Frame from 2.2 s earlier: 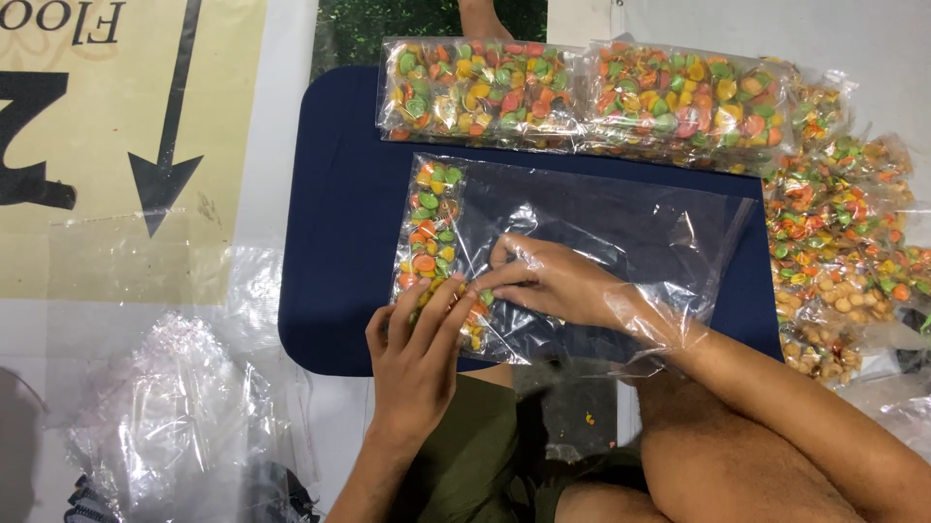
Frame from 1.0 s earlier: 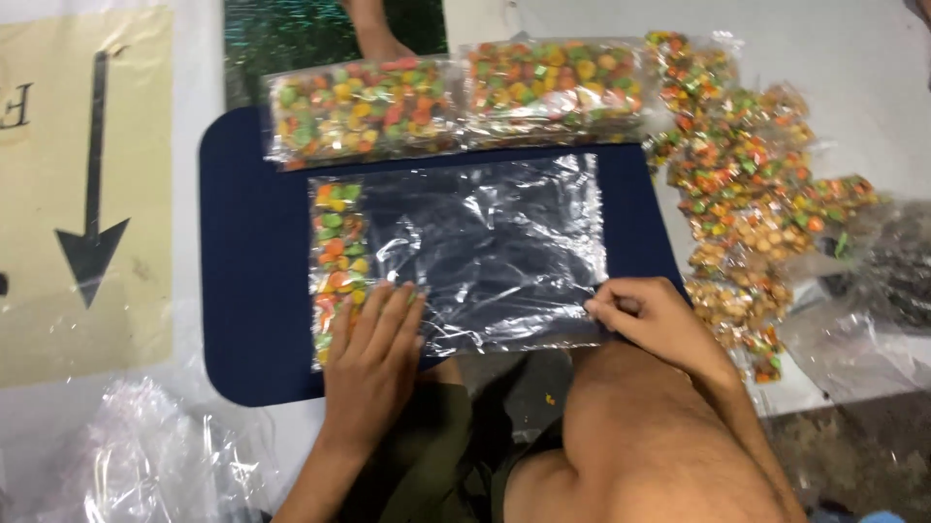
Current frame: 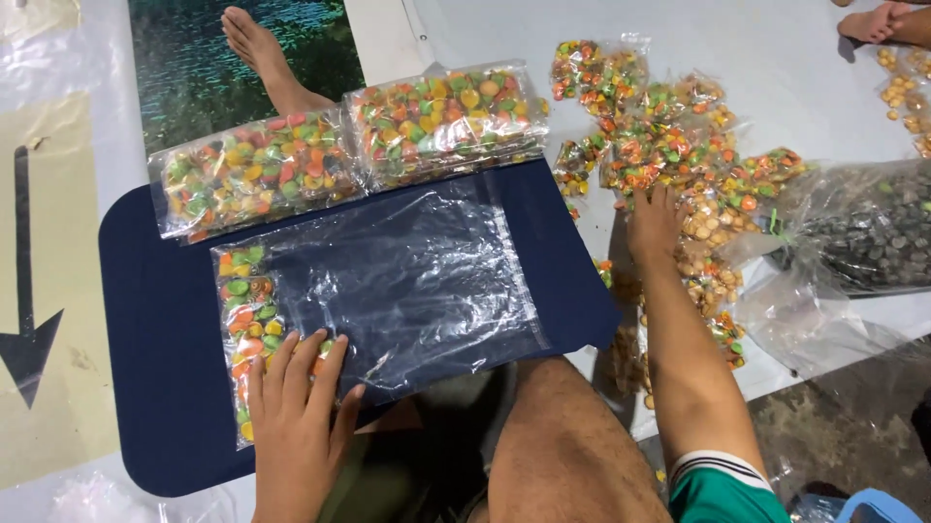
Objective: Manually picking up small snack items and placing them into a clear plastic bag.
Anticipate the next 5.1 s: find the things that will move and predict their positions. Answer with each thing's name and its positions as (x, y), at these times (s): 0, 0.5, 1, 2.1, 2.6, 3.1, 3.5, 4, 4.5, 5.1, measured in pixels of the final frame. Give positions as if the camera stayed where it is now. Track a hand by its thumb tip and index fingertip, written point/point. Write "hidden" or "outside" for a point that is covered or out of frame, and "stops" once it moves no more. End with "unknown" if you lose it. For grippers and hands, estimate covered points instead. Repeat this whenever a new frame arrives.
large clear plastic bag: (375, 305) (375, 305) (375, 305) (375, 305) (375, 305) (384, 297) (382, 297) (357, 300) (355, 301) (377, 297)
small colorful snack packet: hidden (650, 201) (593, 223) (430, 327) (451, 304) (562, 267) (532, 266) (385, 300) (456, 238) (363, 298)
left hand: (362, 392)/(344, 341) (354, 398)/(345, 353) (425, 382)/(417, 337) (431, 322)/(420, 318) (453, 300)/(442, 298) (513, 298)/(485, 286) (489, 301)/(479, 298) (465, 305)/(459, 311) (462, 303)/(454, 305) (470, 312)/(464, 311)
right hand: (638, 218)/(640, 193) (644, 201)/(648, 189) (609, 229)/(601, 217) (457, 327)/(444, 307) (481, 308)/(474, 280) (585, 271)/(589, 239) (553, 265)/(549, 257) (428, 311)/(410, 284) (507, 252)/(491, 235) (448, 317)/(389, 291)

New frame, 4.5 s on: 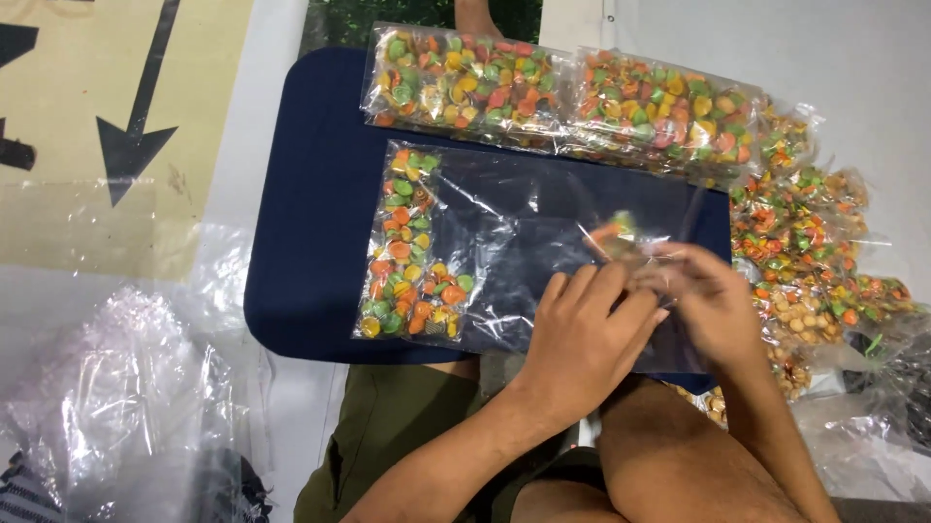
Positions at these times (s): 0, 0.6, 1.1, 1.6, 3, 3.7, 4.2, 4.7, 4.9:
large clear plastic bag: (521, 259) (533, 262) (537, 259) (547, 268) (523, 271) stops
small colorful snack packet: (615, 237) (518, 257) (458, 265) (459, 269) hidden hidden hidden hidden hidden
left hand: (656, 307)/(643, 305) (662, 319)/(655, 316) (578, 319)/(593, 295) (462, 314)/(456, 293) (454, 297)/(463, 265) (450, 292)/(460, 265) stops
right hand: (667, 272)/(653, 249) (599, 311)/(550, 262) (502, 264)/(481, 256) (500, 262)/(483, 254) (769, 352)/(764, 342) (735, 301)/(746, 287) (747, 311)/(750, 300) (750, 312)/(749, 303) (741, 312)/(746, 302)

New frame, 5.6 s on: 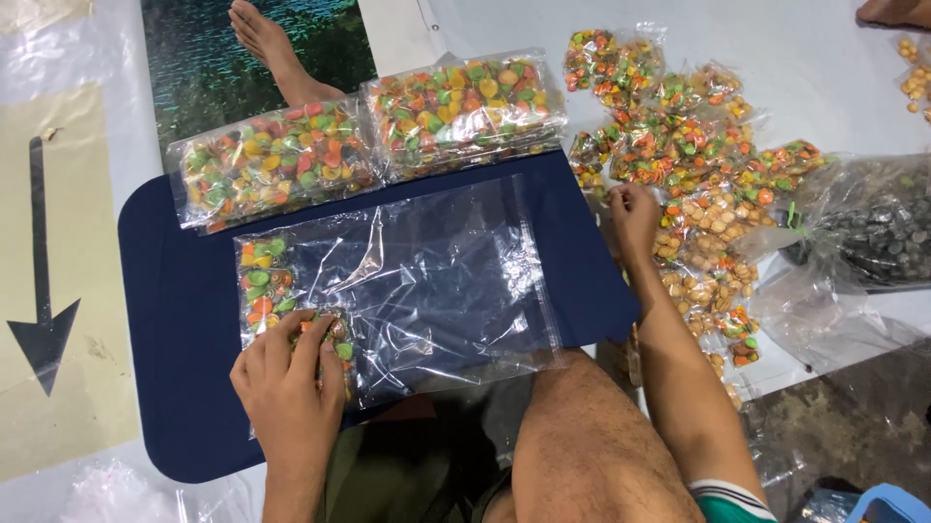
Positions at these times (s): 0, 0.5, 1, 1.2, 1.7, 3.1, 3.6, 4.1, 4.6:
large clear plastic bag: (397, 295) (397, 295) (397, 295) (397, 295) (397, 295) (397, 295) (397, 305) (373, 303) (372, 303)
small colorful snack packet: (618, 196) (620, 188) (475, 322) (450, 314) (470, 318) (527, 282) (563, 264) (492, 281) (351, 308)
left hand: (328, 347)/(327, 319) (378, 337)/(369, 304) (479, 322)/(475, 301) (462, 309)/(456, 299) (467, 311)/(466, 298) (530, 287)/(518, 274) (517, 297)/(499, 290) (485, 284)/(479, 291) (477, 290)/(470, 285)
right hand: (614, 190)/(610, 193) (665, 178)/(658, 177) (497, 291)/(488, 297) (481, 319)/(469, 276) (485, 299)/(475, 301) (542, 293)/(537, 270) (580, 259)/(577, 242) (506, 273)/(494, 262) (417, 300)/(380, 291)

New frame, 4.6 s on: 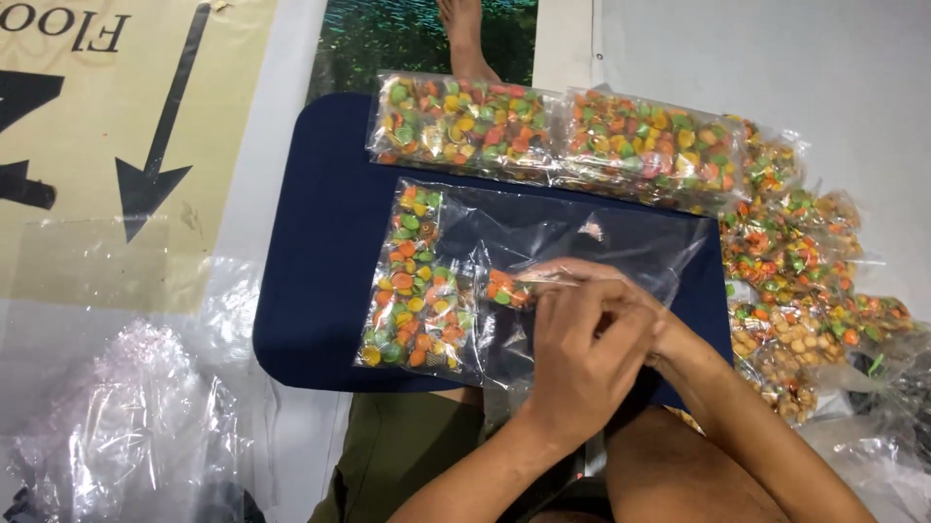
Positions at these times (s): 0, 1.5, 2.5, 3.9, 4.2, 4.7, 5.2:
small colorful snack packet: (508, 288) (451, 255) hidden (456, 253) stops
small colorful snack packet: hidden hidden hidden (782, 343) (799, 357) (675, 389) (678, 359)
left hand: (657, 321)/(648, 313) (468, 297)/(466, 256) (475, 299)/(485, 249) (479, 306)/(487, 254) (551, 332)/(566, 290) (682, 426)/(696, 370) (678, 363)/(682, 348)
right hand: (575, 306)/(531, 281) (537, 290)/(510, 278) (747, 418)/(741, 408) (808, 358)/(789, 322) (816, 375)/(803, 324) (683, 383)/(661, 329) (682, 375)/(677, 344)

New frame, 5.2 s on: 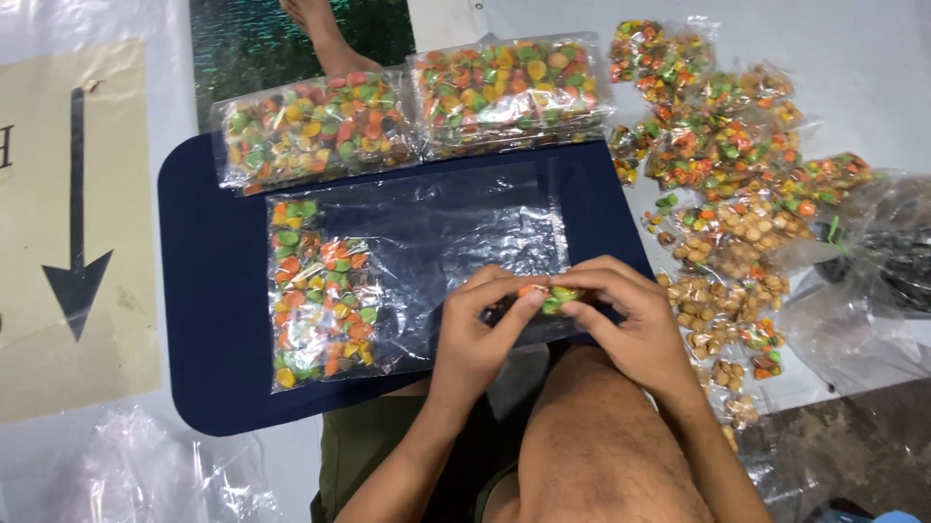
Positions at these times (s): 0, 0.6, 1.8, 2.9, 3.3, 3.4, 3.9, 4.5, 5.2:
large clear plastic bag: (419, 266) (411, 271) (394, 284) (408, 304) (352, 330) (349, 336) (350, 345) (344, 349) (339, 334)
small colorful snack packet: (548, 296) (591, 255) (388, 243) (356, 232) hidden hidden hidden hidden hidden
left hand: (543, 300)/(546, 285) (541, 282)/(508, 274) (503, 306)/(497, 305) (377, 344)/(369, 296) (284, 369)/(299, 343) (291, 389)/(301, 360) (290, 422)/(299, 382) (289, 428)/(289, 396) (309, 420)/(304, 367)
right hand: (561, 310)/(548, 281) (618, 249)/(620, 231) (422, 253)/(402, 228) (413, 274)/(386, 251) (548, 355)/(523, 378) (531, 303)/(500, 298) (419, 282)/(358, 276) (427, 281)/(422, 277) (433, 306)/(376, 294)

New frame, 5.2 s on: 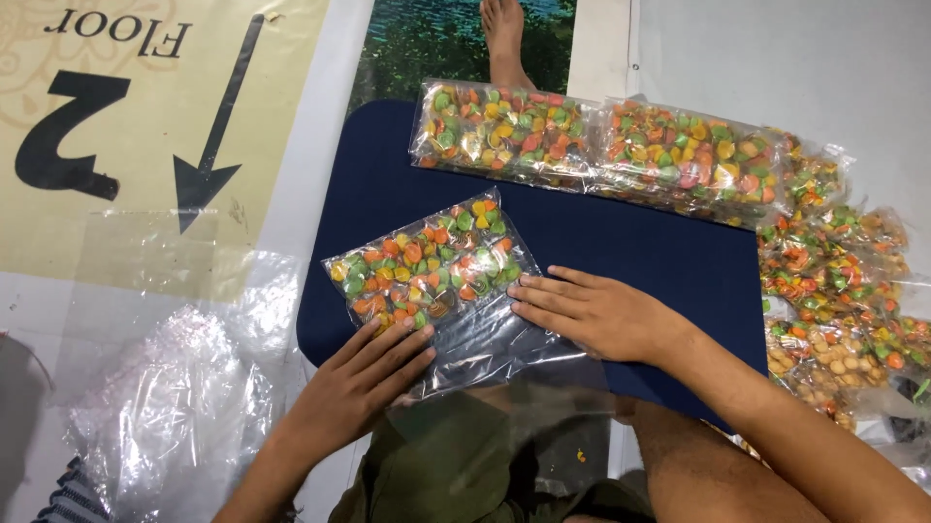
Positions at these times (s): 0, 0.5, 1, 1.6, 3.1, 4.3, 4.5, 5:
large clear plastic bag: (463, 327) (463, 329) (462, 326) (482, 350) (483, 302) (481, 273) (491, 235) (478, 314)
left hand: (411, 397)/(433, 347) (407, 387)/(449, 351) (416, 401)/(439, 349) (398, 378)/(395, 345) (379, 317)/(387, 321) (398, 287)/(406, 270) (402, 283)/(408, 275) (408, 356)/(390, 379)
right hand: (561, 332)/(516, 303) (542, 339)/(505, 311) (548, 339)/(512, 319) (555, 279)/(520, 300) (533, 252)/(544, 251) (578, 254)/(568, 251) (602, 261)/(586, 259) (578, 323)/(565, 332)

